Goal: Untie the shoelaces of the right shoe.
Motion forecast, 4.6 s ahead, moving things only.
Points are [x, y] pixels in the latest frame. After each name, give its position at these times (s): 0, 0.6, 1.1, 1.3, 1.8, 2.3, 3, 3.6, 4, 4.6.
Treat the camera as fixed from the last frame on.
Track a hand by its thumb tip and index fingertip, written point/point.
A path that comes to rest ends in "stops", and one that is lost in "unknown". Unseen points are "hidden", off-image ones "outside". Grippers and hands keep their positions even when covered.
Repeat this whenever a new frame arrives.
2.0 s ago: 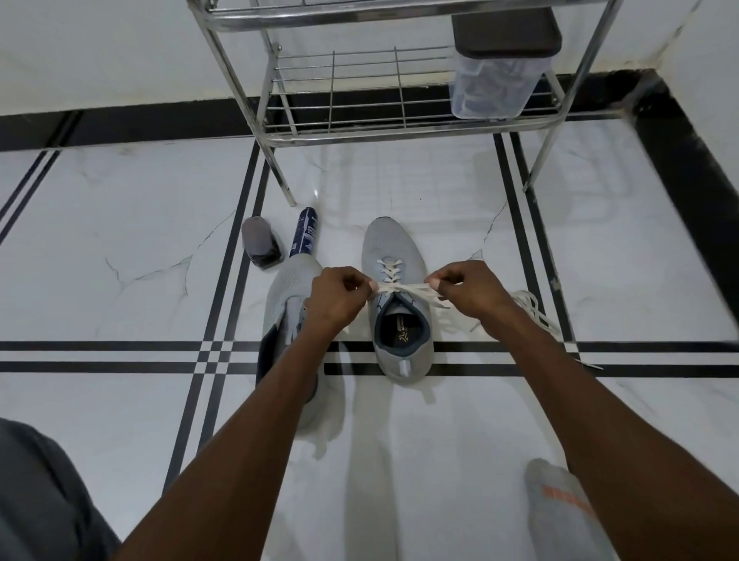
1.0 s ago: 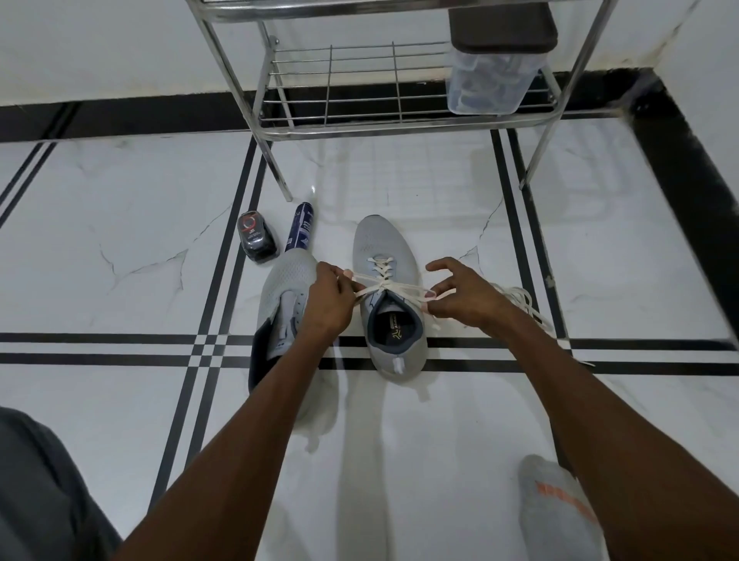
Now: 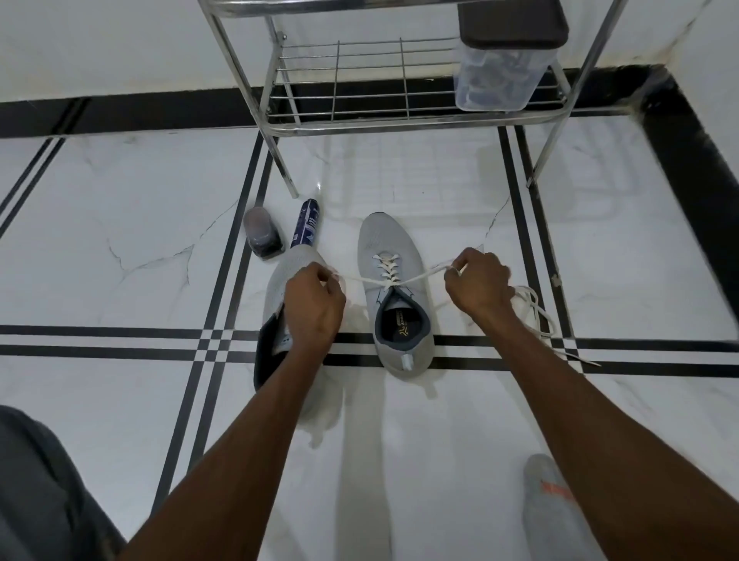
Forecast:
white shoelace: [390, 280] [389, 269] [389, 269] [389, 269] [388, 265] [388, 271] [386, 269] [391, 269] [382, 275] [388, 271]
left hand: [330, 278]/[330, 278] [389, 303]/[375, 307] [369, 292]/[372, 302] [372, 291]/[376, 283] [330, 231]/[328, 242] [324, 269]/[288, 249] [367, 294]/[369, 274] [386, 284]/[384, 272] [300, 264]/[294, 260] [349, 261]/[332, 248]
right hand: [447, 269]/[453, 268] [402, 301]/[415, 302] [412, 292]/[419, 306] [410, 295]/[397, 282] [431, 213]/[445, 231] [436, 259]/[457, 285] [413, 288]/[414, 287] [404, 284]/[411, 288] stops

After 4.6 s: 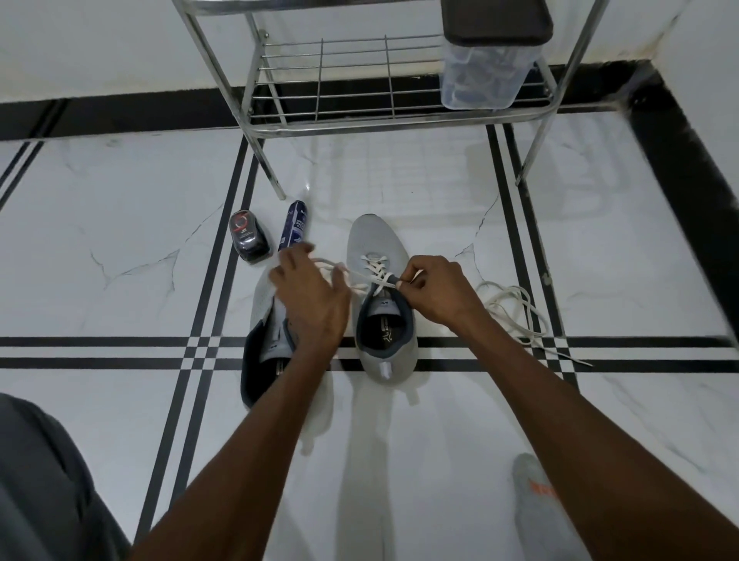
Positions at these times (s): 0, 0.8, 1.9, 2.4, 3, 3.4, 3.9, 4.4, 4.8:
white shoelace: [376, 274] [386, 276] [376, 275] [380, 269] [381, 273] [392, 273] stops
left hand: [336, 265]/[318, 252] [373, 286]/[365, 290] [356, 284]/[357, 290] [362, 281]/[359, 287] [357, 288]/[357, 279] [380, 278]/[376, 269] [379, 277]/[377, 277] [384, 280]/[383, 273] [380, 270]/[349, 262]
right hand: [397, 285]/[404, 288] [401, 286]/[391, 276] [381, 278]/[383, 268] [395, 273]/[426, 243] [411, 286]/[410, 282] [401, 283]/[402, 285] [399, 279]/[401, 281] [395, 280]/[402, 284] [402, 282]/[400, 272]

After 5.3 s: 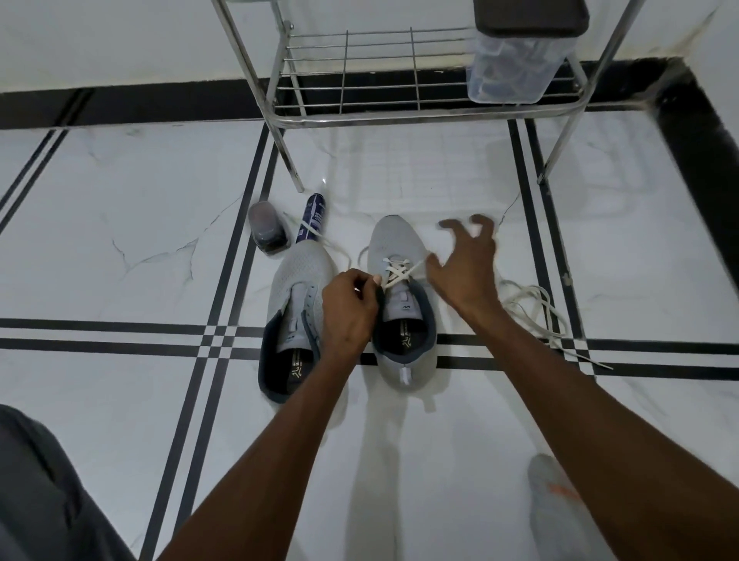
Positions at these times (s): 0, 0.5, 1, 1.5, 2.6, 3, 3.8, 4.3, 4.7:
left hand: [372, 274]/[373, 287] [372, 276]/[372, 290] [371, 274]/[371, 292] [374, 282]/[367, 287] [402, 284]/[401, 278] [398, 273]/[390, 261] [380, 279]/[376, 279] [372, 286]/[372, 291] [374, 287]/[373, 291]
right hand: [433, 252]/[435, 236] [458, 231]/[461, 218] [478, 221]/[483, 226] [421, 282]/[421, 280] [423, 285]/[421, 293] [425, 282]/[421, 288] [422, 286]/[414, 269] [457, 251]/[458, 244] [417, 255]/[422, 256]

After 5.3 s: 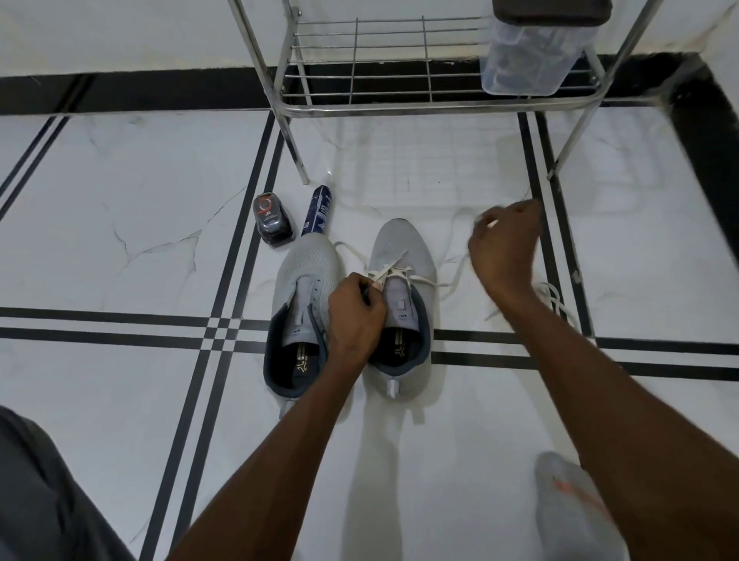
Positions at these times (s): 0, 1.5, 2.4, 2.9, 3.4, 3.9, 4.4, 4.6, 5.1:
grey sneaker: [401, 308] [409, 310] [414, 310] [416, 307] [416, 310] [415, 309] [412, 310] stops
white shoelace: [396, 273] [414, 271] [417, 275] [403, 265] [406, 271] [411, 272] [411, 270] [399, 270] [418, 272]
left hand: [370, 286]/[372, 291] [401, 263]/[399, 263] [415, 280]/[410, 263] [417, 276]/[389, 265] [393, 278]/[392, 283] [388, 281]/[388, 285] [387, 281]/[387, 288] [389, 282]/[388, 287] [383, 287]/[381, 287]
right hand: [485, 224]/[483, 227] [429, 283]/[441, 304] [433, 280]/[444, 300] [428, 280]/[435, 283] [456, 252]/[455, 240] [502, 236]/[513, 220] [487, 228]/[484, 229] [410, 275]/[411, 256] [453, 248]/[470, 231]

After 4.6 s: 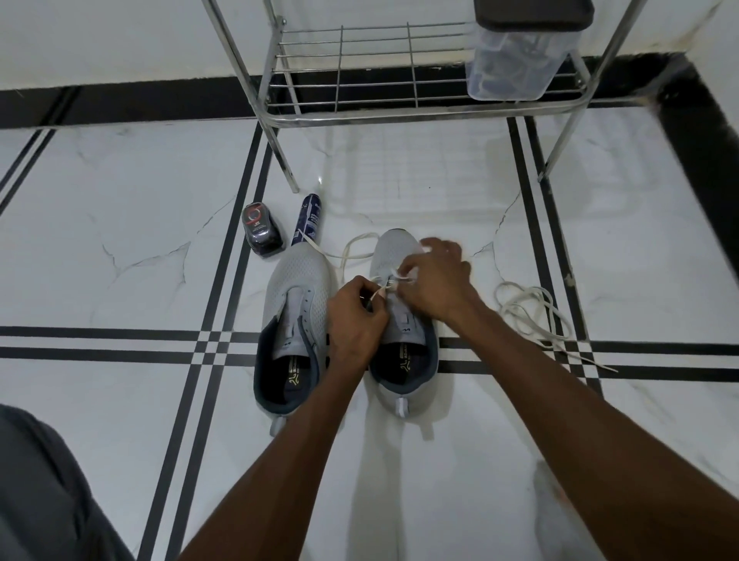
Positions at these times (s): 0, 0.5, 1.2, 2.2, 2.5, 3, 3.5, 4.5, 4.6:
white shoelace: [390, 278] [410, 280] [397, 290] [368, 236] [364, 261] [369, 261] [366, 241] [391, 288] [389, 285]
left hand: [380, 291]/[379, 295] [374, 296]/[372, 296] [391, 287]/[381, 293] [400, 292]/[394, 282] [315, 240]/[306, 236] [334, 242]/[331, 240] [363, 261]/[364, 262] [379, 295]/[384, 300] [376, 296]/[383, 299]
right hand: [401, 283]/[402, 263] [443, 254]/[461, 237] [414, 295]/[418, 305] [414, 294]/[416, 305] [426, 294]/[428, 309] [423, 293]/[428, 309] [420, 287]/[424, 302] [424, 260]/[420, 263] [392, 296]/[400, 298]

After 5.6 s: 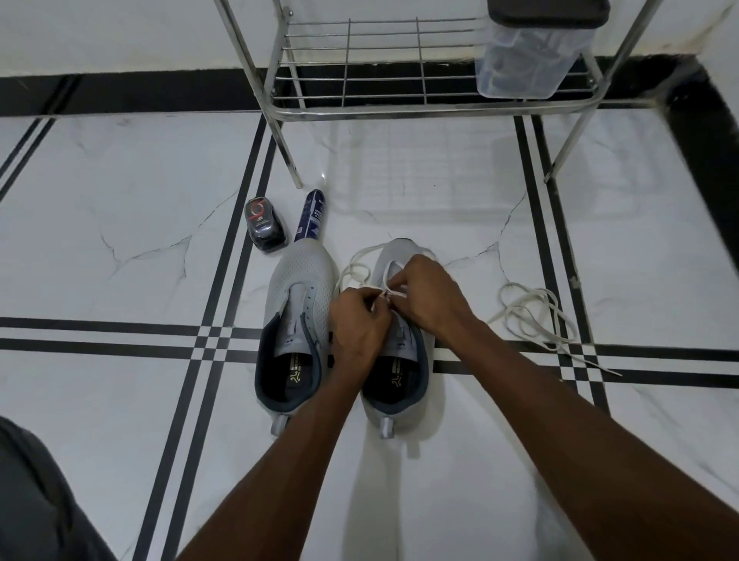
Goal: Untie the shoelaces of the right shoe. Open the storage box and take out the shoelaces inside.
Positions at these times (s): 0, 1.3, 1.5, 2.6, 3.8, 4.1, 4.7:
white shoelace: [382, 283] [437, 250] [444, 252] [563, 308] [567, 297] stops
clear storage box with dark lid: [539, 44] [539, 44] [539, 44] [539, 44] [539, 44] [538, 10] [532, 47]
left hand: [380, 297]/[387, 304] [353, 275]/[362, 279] [355, 268]/[359, 278] [544, 302]/[530, 296] [516, 34]/[508, 60] outside/[492, 16] [515, 37]/[513, 34]
right hand: [390, 297]/[395, 302] [449, 245]/[449, 254] [458, 255]/[458, 261] [580, 318]/[578, 334] [655, 8]/[655, 35] outside outside/[600, 21]

